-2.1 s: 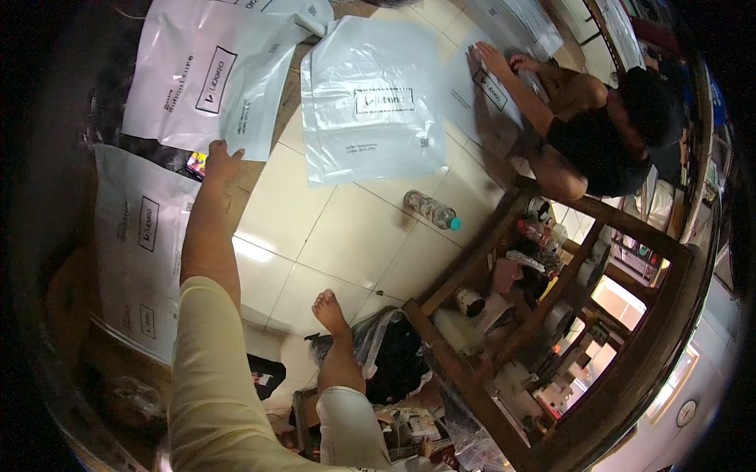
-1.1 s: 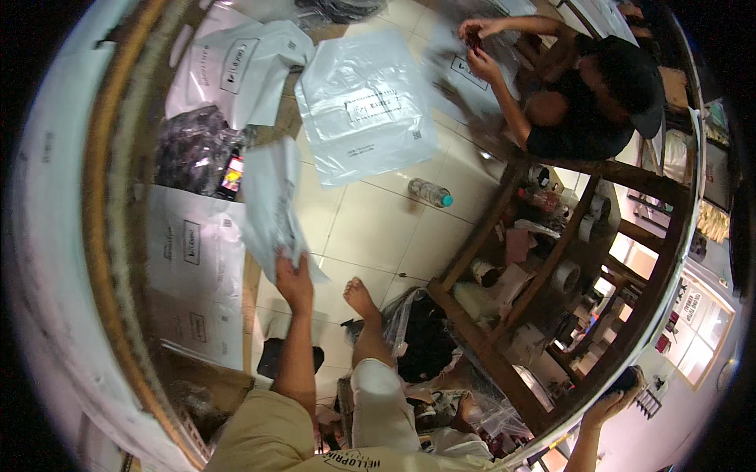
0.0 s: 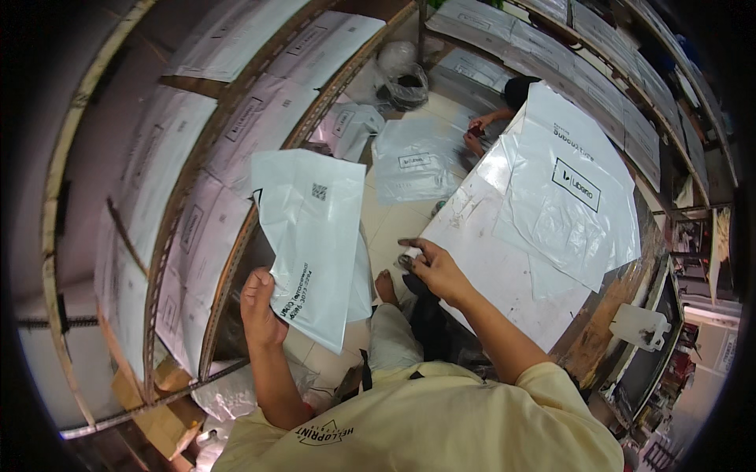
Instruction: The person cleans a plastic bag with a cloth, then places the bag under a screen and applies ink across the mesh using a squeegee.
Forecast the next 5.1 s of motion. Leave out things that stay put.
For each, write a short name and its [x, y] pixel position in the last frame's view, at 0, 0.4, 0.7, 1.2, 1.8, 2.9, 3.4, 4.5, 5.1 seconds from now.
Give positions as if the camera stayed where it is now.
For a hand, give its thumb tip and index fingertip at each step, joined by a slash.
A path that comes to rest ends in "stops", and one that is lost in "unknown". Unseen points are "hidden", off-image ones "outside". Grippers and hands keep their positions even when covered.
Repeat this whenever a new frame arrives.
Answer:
white printed plastic bag: [310, 236] [396, 294] [421, 316] [498, 327] [533, 286] [557, 302] [545, 284] [587, 331] [587, 331]
black cloth rag: [416, 278] [453, 299] [481, 300] [516, 323] [579, 327] [569, 390] [597, 366] stops
black cloth rag: hidden hidden hidden [581, 399] [581, 399] [581, 399] [580, 402] [591, 397] [578, 436]
left hand: [267, 275]/[272, 279] [305, 327]/[310, 329] [350, 321]/[355, 320] [468, 375]/[462, 363] [488, 319]/[476, 279] [511, 366]/[525, 340] [492, 347]/[507, 314] [573, 358]/[577, 330] [636, 337]/[653, 297]
right hand: [404, 262]/[400, 254] [451, 251]/[423, 260] [470, 249]/[457, 268] [508, 286]/[496, 284] [580, 298]/[572, 300] [558, 377]/[561, 368] [580, 402]/[590, 397] [592, 396]/[597, 388] [573, 448]/[580, 439]

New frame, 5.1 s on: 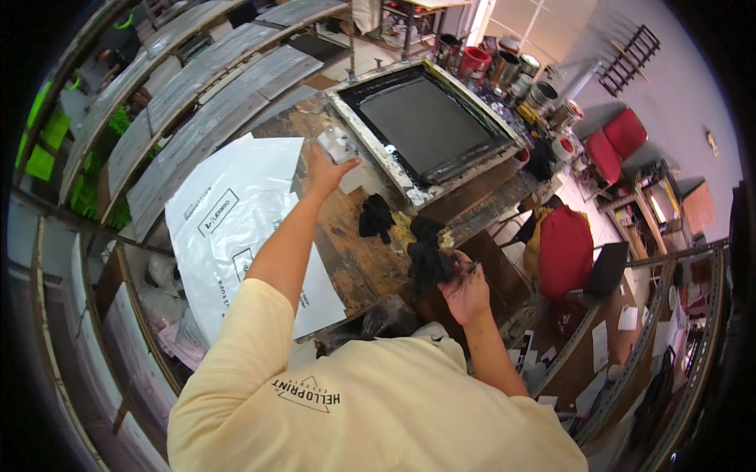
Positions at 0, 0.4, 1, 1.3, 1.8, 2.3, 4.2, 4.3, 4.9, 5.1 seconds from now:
white printed plastic bag: [242, 269] [242, 269] [242, 269] [242, 269] [242, 269] [242, 269] [242, 269] [242, 269] [244, 285] [236, 283]
black cloth rag: [429, 263] [426, 234] [439, 218] [436, 218] [383, 215] [382, 220] [415, 256] [415, 256] [331, 262] [322, 269]
translucent plastic jug: [339, 153] [327, 185] [331, 202] [336, 209] [357, 240] [343, 253] [340, 178] [345, 185] stops
left hand: [360, 161]/[324, 137] [348, 193]/[316, 167] [351, 214]/[318, 179] [356, 226]/[321, 188] [376, 268]/[340, 208] [367, 274]/[348, 215] [363, 200]/[313, 174] [362, 207]/[313, 181] [306, 322]/[256, 322] [295, 324]/[245, 321]
right hand: [460, 263]/[452, 252] [427, 235]/[430, 224] [457, 208]/[454, 205] [451, 206]/[447, 204] [382, 218]/[384, 204] [387, 234]/[385, 223] [429, 251]/[430, 239] [428, 254]/[429, 241] [340, 255]/[338, 249] [331, 260]/[329, 256]

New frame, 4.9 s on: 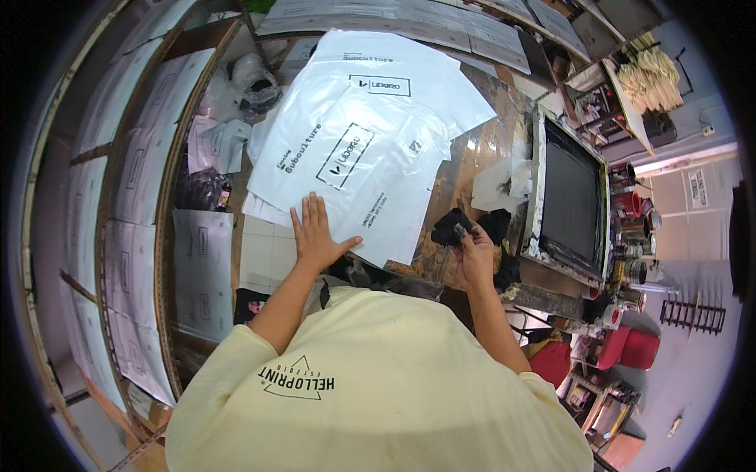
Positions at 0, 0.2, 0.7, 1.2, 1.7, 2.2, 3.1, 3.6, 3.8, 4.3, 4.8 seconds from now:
black cloth rag: [450, 228] [437, 224] [359, 206] [361, 201] [345, 226] [361, 217] [362, 203] [376, 178] [411, 137] [406, 158] [381, 151]
left hand: [358, 241]/[316, 198] [348, 234]/[307, 187] [359, 244]/[317, 199] [361, 250]/[319, 200] stops
right hand: [457, 228]/[459, 222] [444, 224]/[444, 219] [369, 215]/[361, 200] [370, 208]/[359, 197] [359, 226]/[347, 215] [368, 222]/[355, 214] [376, 201]/[365, 191] [389, 180]/[378, 169] [414, 148]/[407, 137] [409, 166]/[400, 155] [387, 163]/[377, 152]

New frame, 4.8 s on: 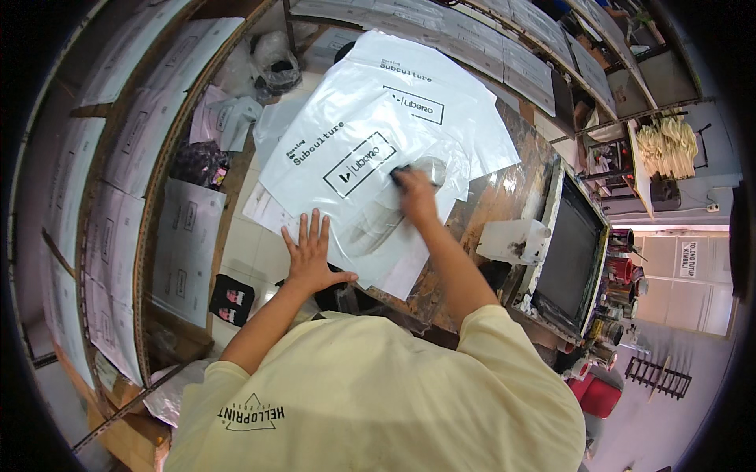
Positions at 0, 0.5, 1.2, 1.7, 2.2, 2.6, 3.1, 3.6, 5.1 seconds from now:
black cloth rag: [399, 176] [412, 196] [362, 233] [369, 248] [412, 182] [379, 224] [405, 171] [382, 229] [372, 205]
right hand: [403, 189]/[394, 176] [408, 211]/[403, 200] [366, 244]/[358, 230] [375, 263]/[361, 254] [413, 194]/[408, 181] [386, 236]/[378, 222] [409, 184]/[404, 170] [384, 237]/[377, 223] [381, 210]/[372, 196]

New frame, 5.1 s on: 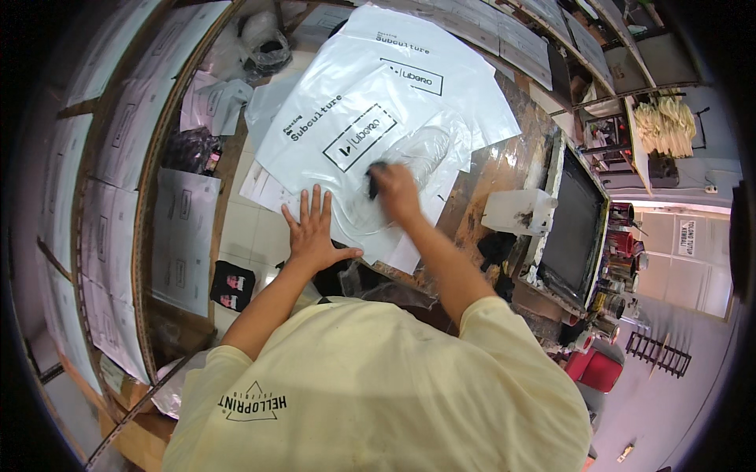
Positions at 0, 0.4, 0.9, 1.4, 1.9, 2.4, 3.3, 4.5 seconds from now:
black cloth rag: [376, 178] [424, 150] [376, 209] [403, 194] [439, 140] [392, 169] [383, 297] hidden
black cloth rag: [504, 286] [504, 286] [504, 286] [504, 286] [504, 286] [504, 286] [504, 286] [455, 264]
right hand: [385, 184]/[375, 169] [429, 152]/[424, 142] [383, 211]/[372, 200] [405, 204]/[402, 189] [441, 142]/[442, 132] [394, 176]/[388, 164] [388, 293]/[383, 291] [446, 261]/[456, 245]

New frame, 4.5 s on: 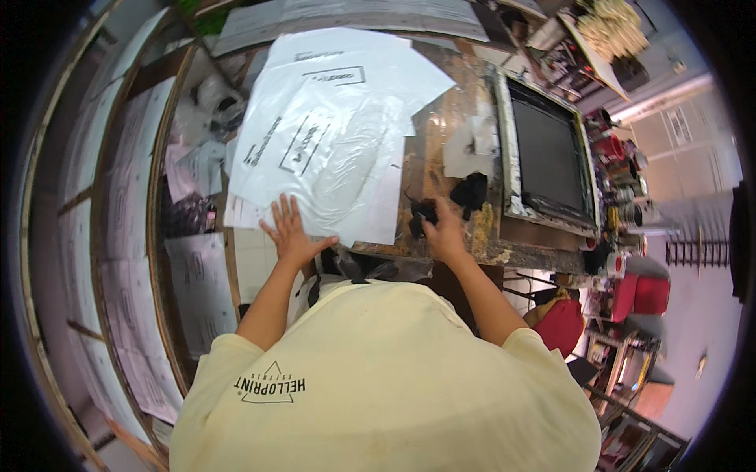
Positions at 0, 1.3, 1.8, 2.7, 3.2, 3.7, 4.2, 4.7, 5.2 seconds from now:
black cloth rag: [423, 216] [338, 222] [352, 211] [378, 136] [387, 116] [385, 126] [386, 120] [370, 143] [348, 136]
right hand: [422, 221]/[425, 203] [357, 227]/[345, 218] [370, 220]/[356, 204] [385, 160]/[378, 142] [390, 137]/[390, 120] [389, 150]/[387, 132] [391, 139]/[388, 122] [377, 164]/[369, 150] [361, 158]/[349, 145]

